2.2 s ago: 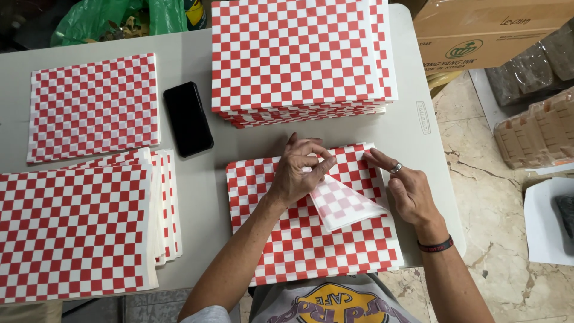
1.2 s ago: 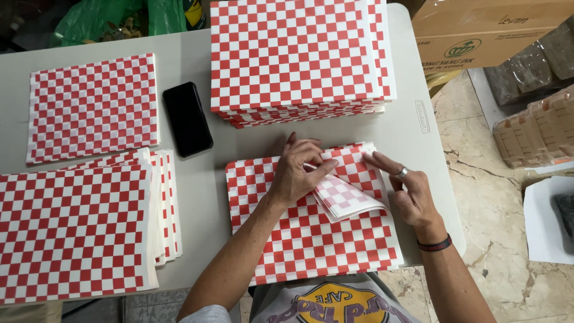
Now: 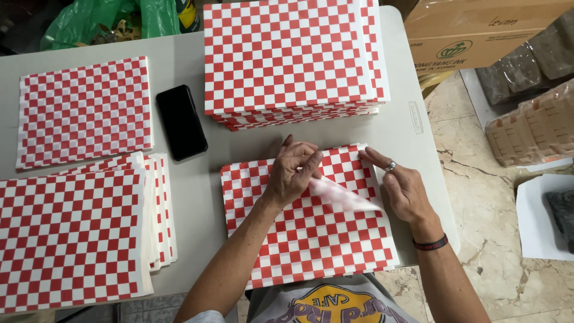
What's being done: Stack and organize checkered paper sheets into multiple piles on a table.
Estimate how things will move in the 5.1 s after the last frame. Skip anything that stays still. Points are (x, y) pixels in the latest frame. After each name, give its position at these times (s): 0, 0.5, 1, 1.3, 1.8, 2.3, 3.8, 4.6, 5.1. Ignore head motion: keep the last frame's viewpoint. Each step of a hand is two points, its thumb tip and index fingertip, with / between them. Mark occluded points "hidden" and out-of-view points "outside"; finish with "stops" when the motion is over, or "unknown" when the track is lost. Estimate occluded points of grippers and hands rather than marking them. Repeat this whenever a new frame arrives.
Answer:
left hand: (325, 158)/(319, 178) (331, 166)/(320, 167) (330, 162)/(320, 177) (331, 165)/(320, 169) (332, 163)/(319, 177) (326, 159)/(319, 176) (326, 158)/(318, 166) (329, 160)/(317, 172) (329, 161)/(316, 177)
right hand: (387, 175)/(368, 145) (386, 180)/(365, 152) (376, 181)/(358, 150) (386, 183)/(361, 151) (381, 181)/(361, 149) (383, 181)/(364, 146) (390, 183)/(372, 143) (381, 192)/(360, 151) (382, 179)/(364, 146)

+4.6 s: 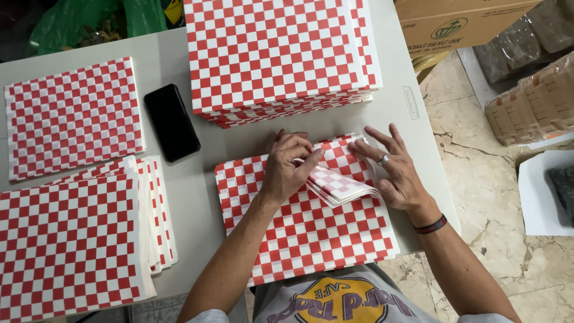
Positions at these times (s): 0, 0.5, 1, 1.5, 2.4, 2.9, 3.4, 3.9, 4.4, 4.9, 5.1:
left hand: (322, 153)/(312, 165) (323, 153)/(310, 170) (325, 155)/(312, 154) (324, 154)/(311, 168) (325, 155)/(311, 167) (327, 163)/(320, 159) (315, 164)/(315, 164) (318, 154)/(311, 173) (321, 154)/(313, 172) (324, 160)/(315, 162) (324, 163)/(315, 147)
right hand: (376, 183)/(354, 141) (377, 169)/(358, 136) (385, 174)/(364, 133) (371, 178)/(350, 142) (374, 173)/(354, 139) (394, 139)/(388, 131) (395, 123)/(397, 127) (399, 122)/(391, 123) (370, 161)/(355, 132) (376, 175)/(361, 139) (379, 163)/(365, 133)

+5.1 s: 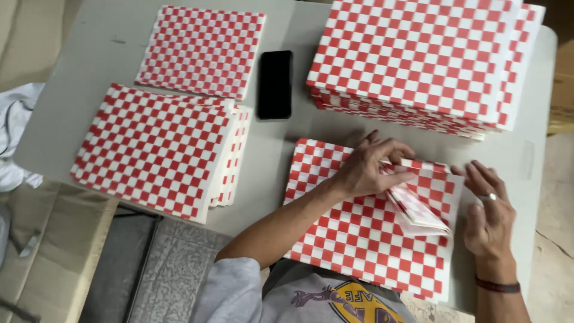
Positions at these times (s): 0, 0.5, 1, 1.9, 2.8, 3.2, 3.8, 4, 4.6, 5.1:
left hand: (412, 179)/(409, 161) (407, 183)/(403, 180) (410, 177)/(392, 179) (412, 174)/(391, 183) (414, 179)/(393, 182) (411, 182)/(403, 169) (409, 181)/(398, 175) (415, 180)/(406, 163) (411, 178)/(396, 177) (414, 175)/(393, 181)
right hand: (475, 203)/(470, 168) (487, 204)/(477, 163) (460, 207)/(452, 169) (459, 208)/(453, 167) (460, 208)/(454, 167) (481, 208)/(474, 164) (459, 211)/(453, 168) (479, 207)/(474, 163) (462, 209)/(454, 168) (469, 204)/(461, 165)

